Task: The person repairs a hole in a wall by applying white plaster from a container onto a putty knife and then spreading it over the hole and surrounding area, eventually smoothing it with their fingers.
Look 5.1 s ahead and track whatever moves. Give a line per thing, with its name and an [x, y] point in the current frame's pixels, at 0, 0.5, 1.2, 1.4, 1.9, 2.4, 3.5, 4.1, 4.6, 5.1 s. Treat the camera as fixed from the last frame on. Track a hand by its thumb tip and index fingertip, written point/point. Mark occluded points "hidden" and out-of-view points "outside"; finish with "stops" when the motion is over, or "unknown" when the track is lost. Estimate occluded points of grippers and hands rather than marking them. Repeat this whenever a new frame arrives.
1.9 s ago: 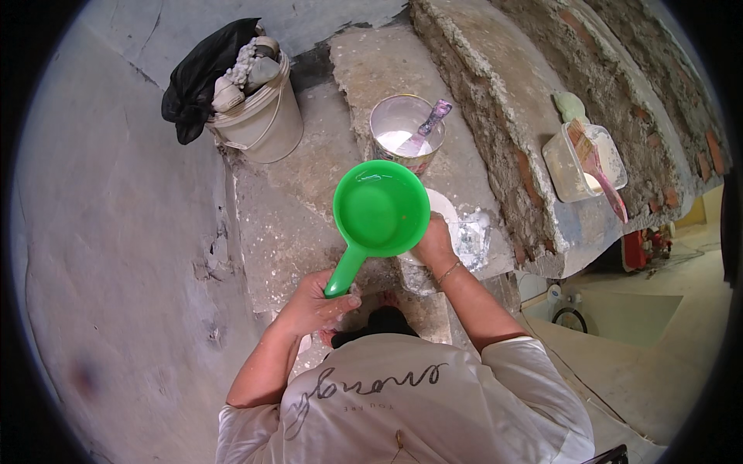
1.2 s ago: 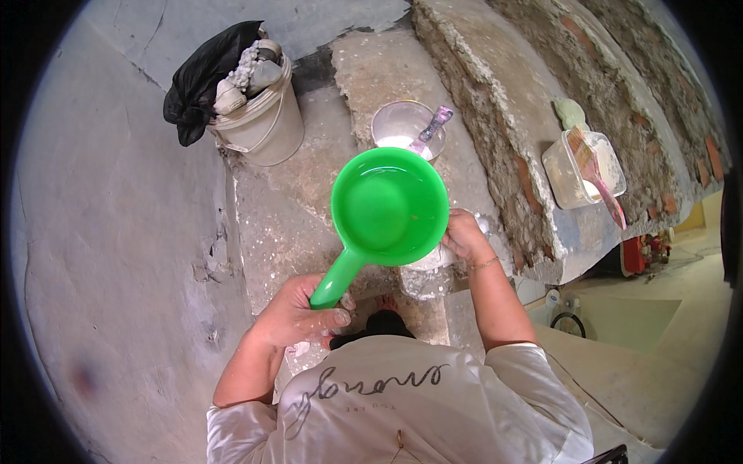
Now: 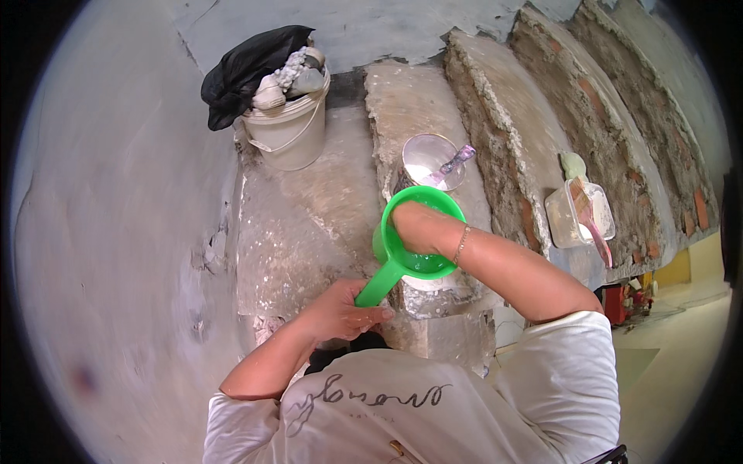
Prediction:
green plastic water dipper: [419, 237] [413, 235] [436, 231] [454, 215] [514, 158] [543, 121] [549, 123] stops
left hand: [388, 313]/[383, 311] [386, 314]/[376, 311] [403, 311]/[399, 305] [416, 296]/[409, 294] [504, 191]/[486, 220] [542, 115]/[540, 152] [540, 102]/[520, 120] [299, 296]/[310, 309] [278, 310]/[291, 320] [304, 310]/[312, 321]
right hand: [410, 242]/[406, 238] [409, 239]/[412, 239] [428, 243]/[425, 241] [443, 225]/[435, 221] [499, 159]/[504, 158] [553, 123]/[547, 111] [565, 72]/[569, 72] [463, 287]/[474, 282] [459, 290]/[484, 270] [464, 282]/[474, 272]

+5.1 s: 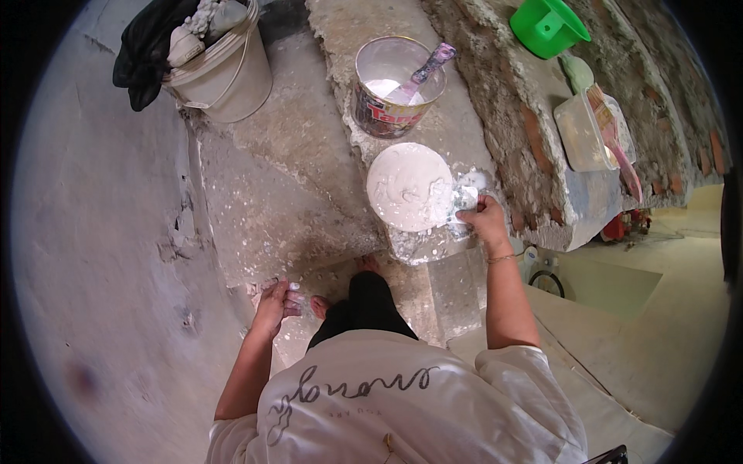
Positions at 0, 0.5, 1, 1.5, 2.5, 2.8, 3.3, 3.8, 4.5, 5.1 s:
flat rectangular putty knife: [463, 204] [464, 194] [451, 198] [438, 192] [411, 186] [432, 173] [465, 183] [436, 185] [455, 181] [466, 173]
left hand: [282, 279]/[294, 287] [295, 271]/[307, 279] [338, 213]/[345, 210] [349, 203]/[354, 207] [321, 232]/[334, 232] [321, 230]/[337, 231] [340, 210]/[355, 210] [345, 208]/[356, 209] [290, 241]/[308, 235] unknown
right hand: [459, 212]/[470, 198] [480, 193]/[481, 191] [466, 197]/[467, 194] [456, 189]/[459, 182] [429, 185]/[429, 174] [452, 168]/[454, 159] [481, 178]/[482, 176] [448, 181]/[449, 175] [472, 181]/[467, 177] [484, 173]/[480, 172]

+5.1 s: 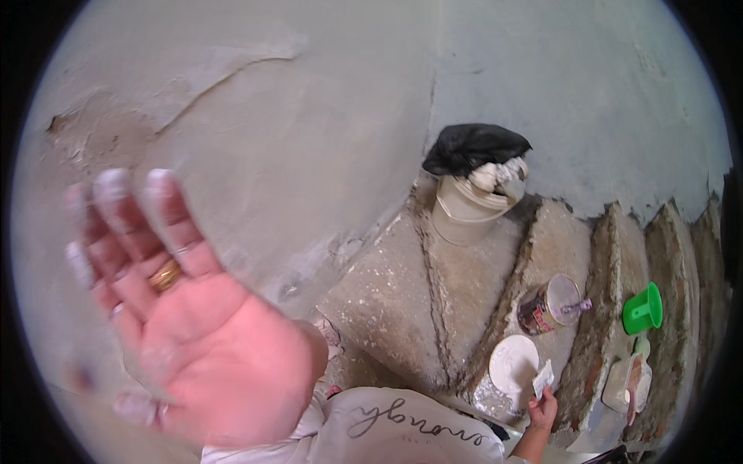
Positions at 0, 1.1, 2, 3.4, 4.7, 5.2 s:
flat rectangular putty knife: [543, 379] [553, 348] [75, 133] [79, 95] [85, 58] [64, 76]
left hand: [123, 380]/[106, 216] [113, 349]/[122, 306] [220, 404]/[239, 400] [219, 394]/[238, 393] [223, 395]/[241, 394] [229, 395]/[247, 395]
right hand: [549, 389]/[547, 387] [559, 358]/[560, 352] [88, 142]/[77, 134] [90, 116]/[77, 110] [89, 56]/[88, 42] unknown

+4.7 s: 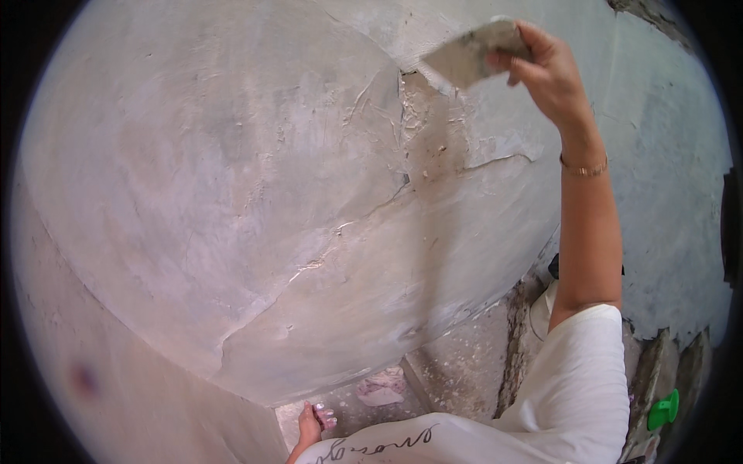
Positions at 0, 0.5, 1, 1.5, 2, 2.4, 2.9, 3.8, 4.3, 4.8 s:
flat rectangular putty knife: [474, 55] [438, 39] [438, 55] [432, 179] [435, 180] [467, 54] [452, 39] [428, 118] [424, 96] [433, 81]
left hand: [302, 402]/[321, 408] [309, 405]/[327, 410] [303, 409]/[321, 413] [302, 410]/[320, 415] [305, 415]/[323, 419] [309, 410]/[326, 414] [308, 413]/[326, 416] [304, 420]/[322, 422] [304, 417]/[322, 420] [305, 413]/[323, 417]
right hand: [487, 62]/[483, 45] [457, 38]/[454, 20] [462, 53]/[463, 35] [465, 173]/[459, 175] [470, 165]/[466, 167] [493, 64]/[495, 63] [482, 41]/[474, 35] [451, 105]/[447, 90] [452, 90]/[452, 74] [465, 78]/[459, 63]

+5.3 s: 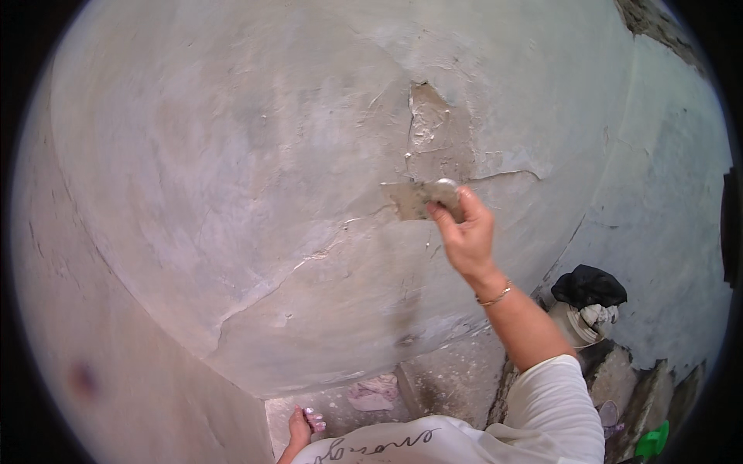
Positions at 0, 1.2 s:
flat rectangular putty knife: [423, 198] [423, 287]
left hand: [293, 405]/[310, 412] [278, 409]/[296, 416]
right hand: [436, 202]/[439, 185] [448, 295]/[443, 292]

